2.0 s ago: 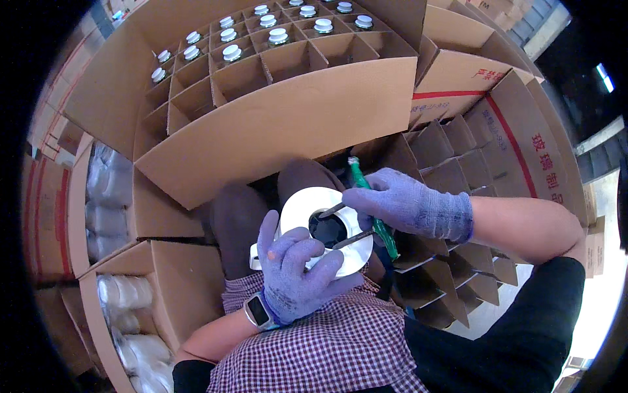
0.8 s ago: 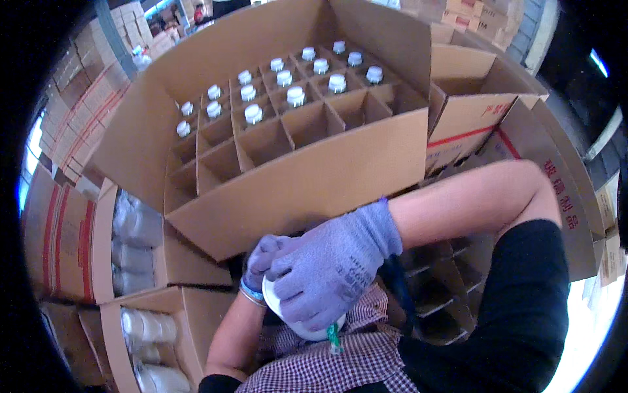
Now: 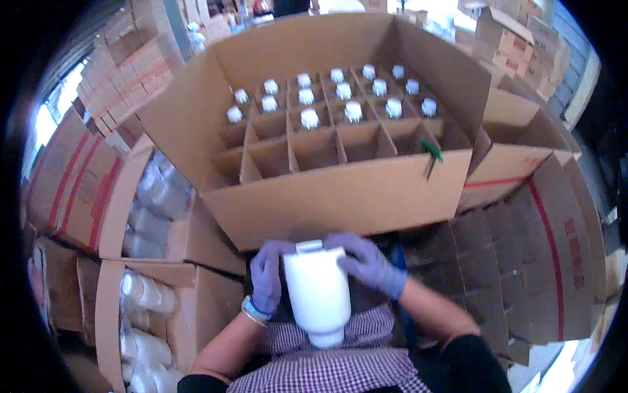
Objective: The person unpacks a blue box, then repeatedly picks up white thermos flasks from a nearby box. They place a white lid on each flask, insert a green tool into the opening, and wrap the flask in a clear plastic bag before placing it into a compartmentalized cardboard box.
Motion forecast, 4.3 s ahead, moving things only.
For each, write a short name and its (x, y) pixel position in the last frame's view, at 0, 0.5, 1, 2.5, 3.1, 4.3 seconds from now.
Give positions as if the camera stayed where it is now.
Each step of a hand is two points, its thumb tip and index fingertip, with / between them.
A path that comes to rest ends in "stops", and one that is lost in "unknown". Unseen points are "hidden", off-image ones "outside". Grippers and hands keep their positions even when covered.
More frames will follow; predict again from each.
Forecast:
white thermos flask: (318, 293) (333, 331) (323, 336) (318, 290) (318, 290) (517, 304)
clear plastic bag: hidden (184, 335) (184, 335) (254, 143) (277, 173) (505, 281)
left hand: (285, 254)/(291, 251) (357, 288)/(371, 286) (307, 291)/(310, 277) (149, 117)/(169, 83) (227, 211)/(235, 198) (394, 343)/(403, 330)
right hand: (339, 264)/(332, 246) (363, 376)/(313, 366) (351, 371)/(307, 337) (243, 209)/(254, 167) (340, 212)/(334, 199) (513, 333)/(536, 322)

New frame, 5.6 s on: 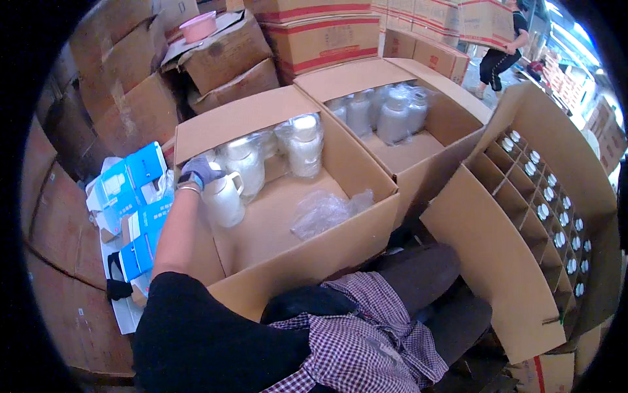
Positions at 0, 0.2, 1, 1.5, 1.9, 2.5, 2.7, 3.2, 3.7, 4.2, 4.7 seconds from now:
white thermos flask: (224, 198) (230, 197) (453, 355) (473, 328) (471, 198) (491, 237) (487, 256) (495, 285) (524, 325) (510, 336) (520, 361)
white cup-shaped lid: (213, 169) (223, 168) (479, 358) (485, 377) (558, 209) (551, 219) stops
silver glass liner with white stopper: (559, 239) (559, 239) (559, 239) (559, 239) (559, 239) (559, 239) (559, 239) (559, 239) (559, 239) (552, 241) (588, 246)
left hand: (223, 173)/(206, 155) (228, 180)/(215, 158) (439, 325)/(471, 290) (459, 320)/(465, 297) (421, 157)/(442, 168) (437, 200)/(444, 179) (449, 191)/(456, 198) (467, 225)/(471, 226) (526, 211)/(529, 197) (550, 250)/(550, 229) (567, 256)/(603, 197)
right hand: (493, 392)/(499, 392) (511, 356)/(520, 349) (466, 376)/(510, 354) (503, 377)/(504, 370) (549, 218)/(571, 206) (522, 270)/(516, 254) (496, 314)/(522, 288) (482, 345)/(538, 315) (500, 370)/(524, 378) (495, 383)/(517, 389) outside

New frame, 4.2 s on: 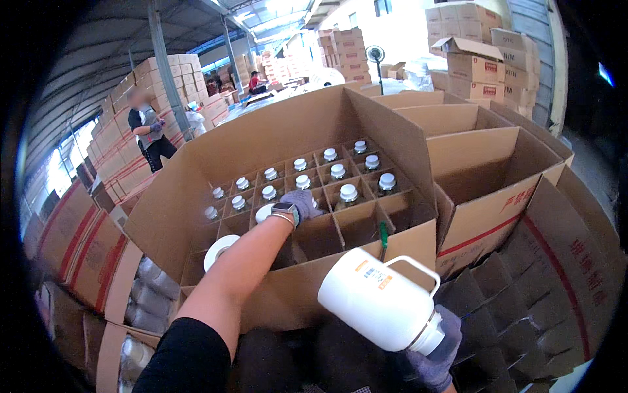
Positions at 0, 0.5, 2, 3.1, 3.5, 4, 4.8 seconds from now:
white thermos flask: (379, 300) (411, 304) (253, 380) outside outside (216, 348) (179, 324)
white cup-shaped lid: (266, 213) (266, 213) (266, 213) (266, 213) (266, 213) (266, 213) (215, 216)
silver glass liner with white stopper: (316, 205) (197, 263) (309, 366) outside outside (280, 330) (196, 295)
left hand: (323, 212)/(308, 200) (220, 281)/(179, 200) (279, 380)/(265, 336) outside/(270, 375) outside/(254, 376) (217, 383)/(208, 338) (160, 357)/(174, 334)
right hand: (404, 352)/(442, 315) (473, 348)/(486, 301) outside/(257, 366) outside outside (233, 362)/(257, 302) (224, 238)/(218, 191)

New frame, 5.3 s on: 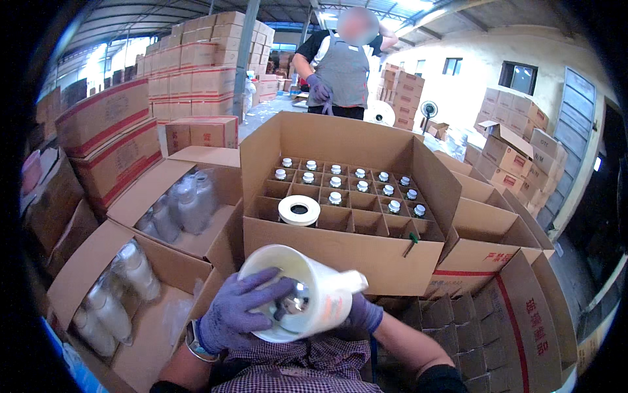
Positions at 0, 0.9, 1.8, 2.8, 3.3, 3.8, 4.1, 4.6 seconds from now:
white thermos flask: (299, 293) (301, 303) (313, 312) (313, 312) (313, 312) (316, 306) (314, 309) (311, 310)
white base ring with black center: (299, 209) (299, 209) (294, 241) (307, 248) (313, 249) (321, 276) (317, 281) (312, 288)
left hand: (279, 338)/(261, 324) (301, 321)/(293, 301) (274, 234)/(289, 231) (316, 264)/(312, 230) (331, 274)/(317, 241) (313, 285)/(320, 272) (313, 277)/(318, 276) (301, 287)/(309, 290)
right hand: (317, 316)/(310, 285) (481, 247)/(490, 205) (308, 214)/(306, 216) (316, 251)/(320, 230) (310, 253)/(317, 227) (346, 280)/(338, 270) (335, 282)/(328, 278) (331, 290)/(319, 288)

